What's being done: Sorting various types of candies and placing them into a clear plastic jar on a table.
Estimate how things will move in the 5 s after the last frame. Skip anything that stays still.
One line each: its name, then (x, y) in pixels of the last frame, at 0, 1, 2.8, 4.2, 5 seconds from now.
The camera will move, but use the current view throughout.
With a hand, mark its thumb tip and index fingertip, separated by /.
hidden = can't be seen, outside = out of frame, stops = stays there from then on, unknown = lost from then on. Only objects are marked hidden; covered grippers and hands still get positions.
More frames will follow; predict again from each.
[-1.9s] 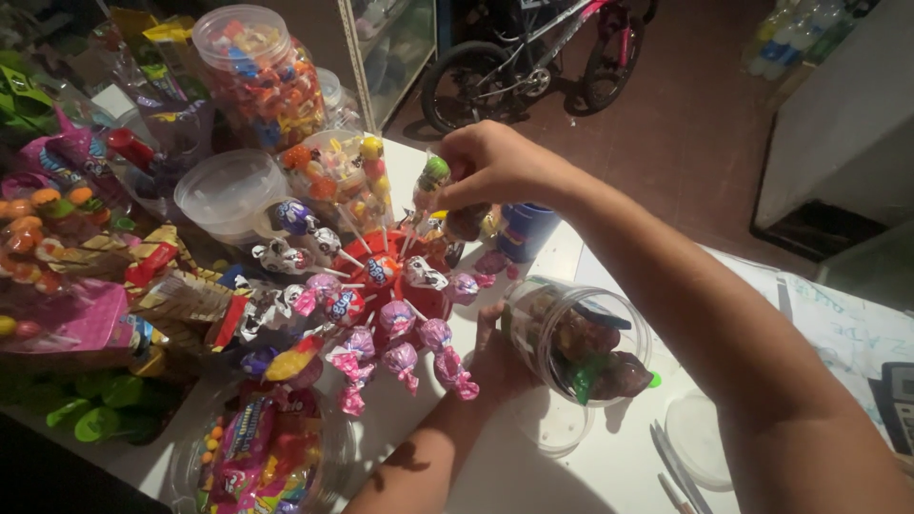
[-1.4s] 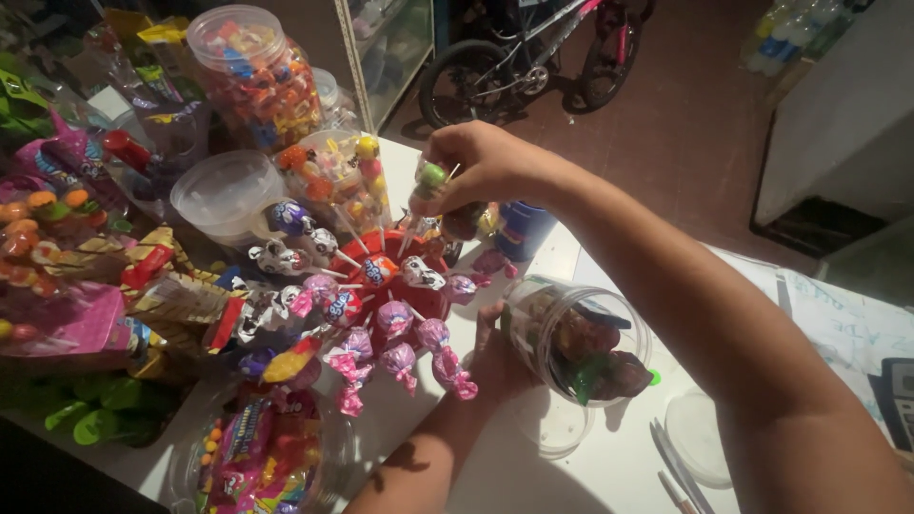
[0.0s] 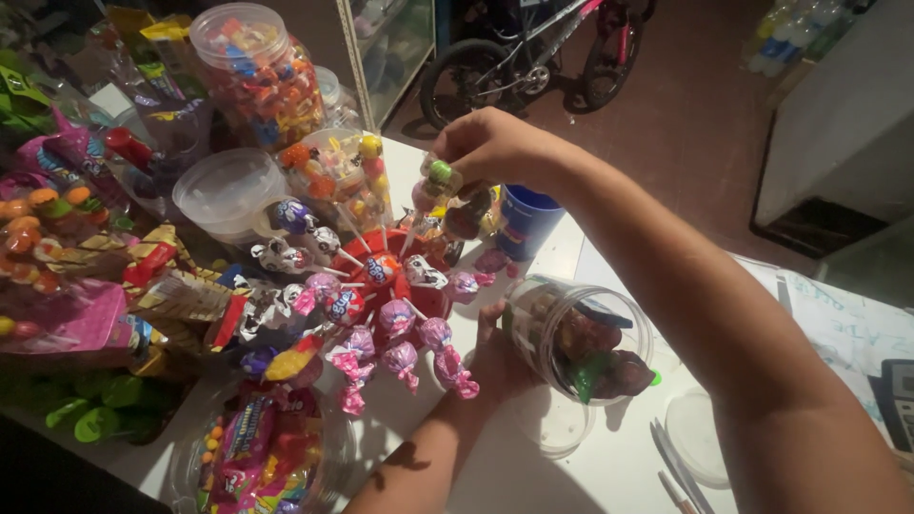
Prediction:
clear plastic candy jar: (577, 340) (576, 343) (568, 336) (560, 327) (621, 475)
small candy tube with green cap: (654, 380) (654, 380) (655, 379) (623, 291) (653, 409)
left hand: (505, 289)/(560, 294) (500, 307)/(555, 290) (515, 301)/(567, 288) (506, 304)/(569, 292) outside/(544, 384)
right hand: (434, 186)/(428, 170) (649, 305)/(639, 297) (679, 390)/(661, 363) (595, 424)/(618, 309) outside/(640, 417)

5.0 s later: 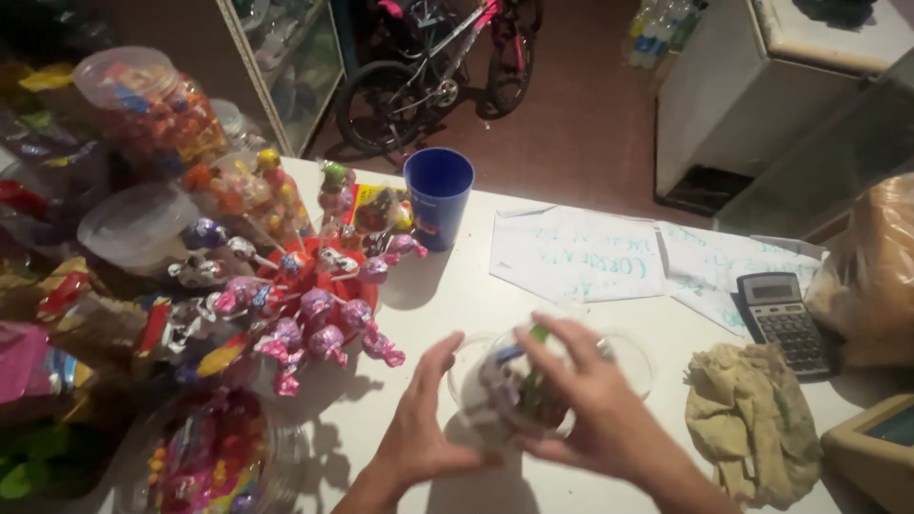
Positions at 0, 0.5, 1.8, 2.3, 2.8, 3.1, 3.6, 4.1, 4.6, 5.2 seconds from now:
clear plastic candy jar: (517, 388) (443, 431) (456, 411) (452, 407) (454, 408) (458, 407) (402, 422) (347, 405) (331, 395) (330, 405)
clear round jar lid: (474, 367) (480, 367) (453, 405) (448, 405) (451, 406) (459, 401) (400, 418) (342, 402) (324, 393) (324, 400)
small candy tube with green cap: (538, 336) (429, 394) hidden (446, 368) (451, 371) (441, 372) (381, 394) (324, 379) hidden hidden
left hand: (495, 446)/(452, 336) (460, 502)/(390, 392) (484, 479)/(409, 367) (482, 451)/(419, 372) (480, 441)/(413, 378) (481, 472)/(404, 373) (434, 475)/(390, 444) (365, 451)/(346, 425) (381, 462)/(358, 443) (378, 485)/(373, 463)
right hand: (509, 445)/(514, 333) (498, 421)/(486, 394) (427, 365)/(438, 350) (430, 470)/(409, 377) (430, 476)/(411, 380) (468, 489)/(465, 341) (434, 470)/(419, 402) (383, 450)/(368, 392) (428, 334)/(424, 317) (393, 313)/(390, 299)

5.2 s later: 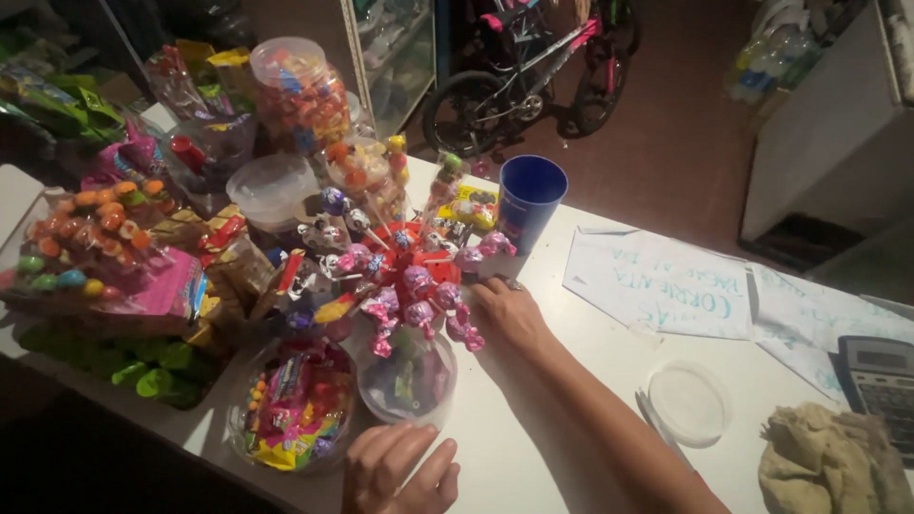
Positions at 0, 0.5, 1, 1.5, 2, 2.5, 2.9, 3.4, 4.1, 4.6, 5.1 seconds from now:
small wrapped red-brown lollipop: hidden (489, 312) (545, 355) (482, 495) (468, 435) (419, 183) (390, 197) (398, 200) (402, 203) hidden hidden
red-handled knife and wooden stick: (653, 418) (653, 418) (653, 418) (653, 418) hidden hidden hidden hidden hidden hidden (711, 486)
left hand: (458, 466)/(454, 444) (456, 489)/(456, 472) outside/(446, 508) outside/(453, 509) (397, 512)/(403, 448) (399, 446)/(390, 412) (387, 460)/(377, 423) (385, 457)/(374, 421) (393, 461)/(380, 420) (390, 494)/(406, 460) outside
right hand: (471, 311)/(470, 296) (485, 313)/(479, 303) (552, 393)/(553, 374) (526, 504)/(508, 483) (531, 454)/(526, 419) (444, 194)/(436, 174) (392, 187)/(387, 191) (403, 187)/(392, 186) (409, 192)/(390, 158) (532, 362)/(531, 347) outside/(710, 499)

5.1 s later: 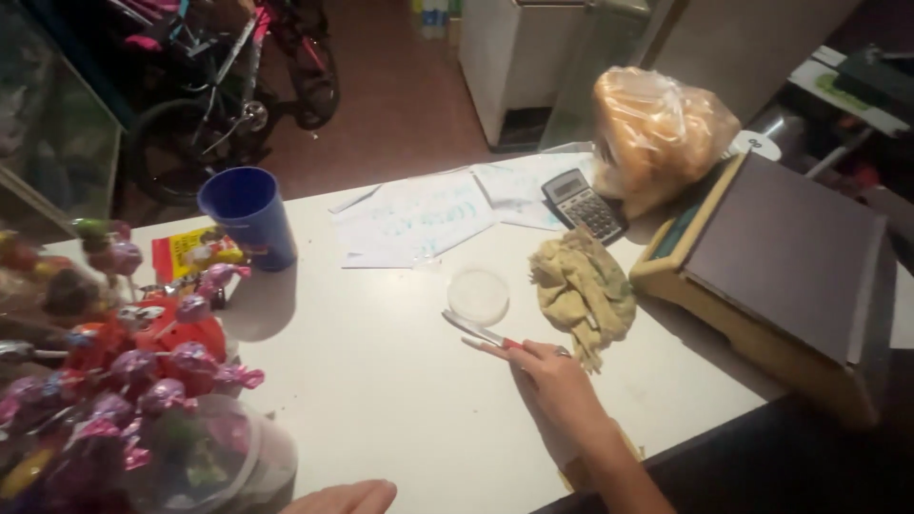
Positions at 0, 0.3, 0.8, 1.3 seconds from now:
red-handled knife and wooden stick: (488, 340) (496, 350) (452, 372) (640, 309)
left hand: (392, 503)/outside (442, 487)/(424, 473) (438, 449)/(430, 438) (455, 434)/(451, 422)
right hand: (523, 368)/(505, 346) (530, 382)/(514, 358) (479, 396)/(466, 383) (651, 333)/(651, 311)

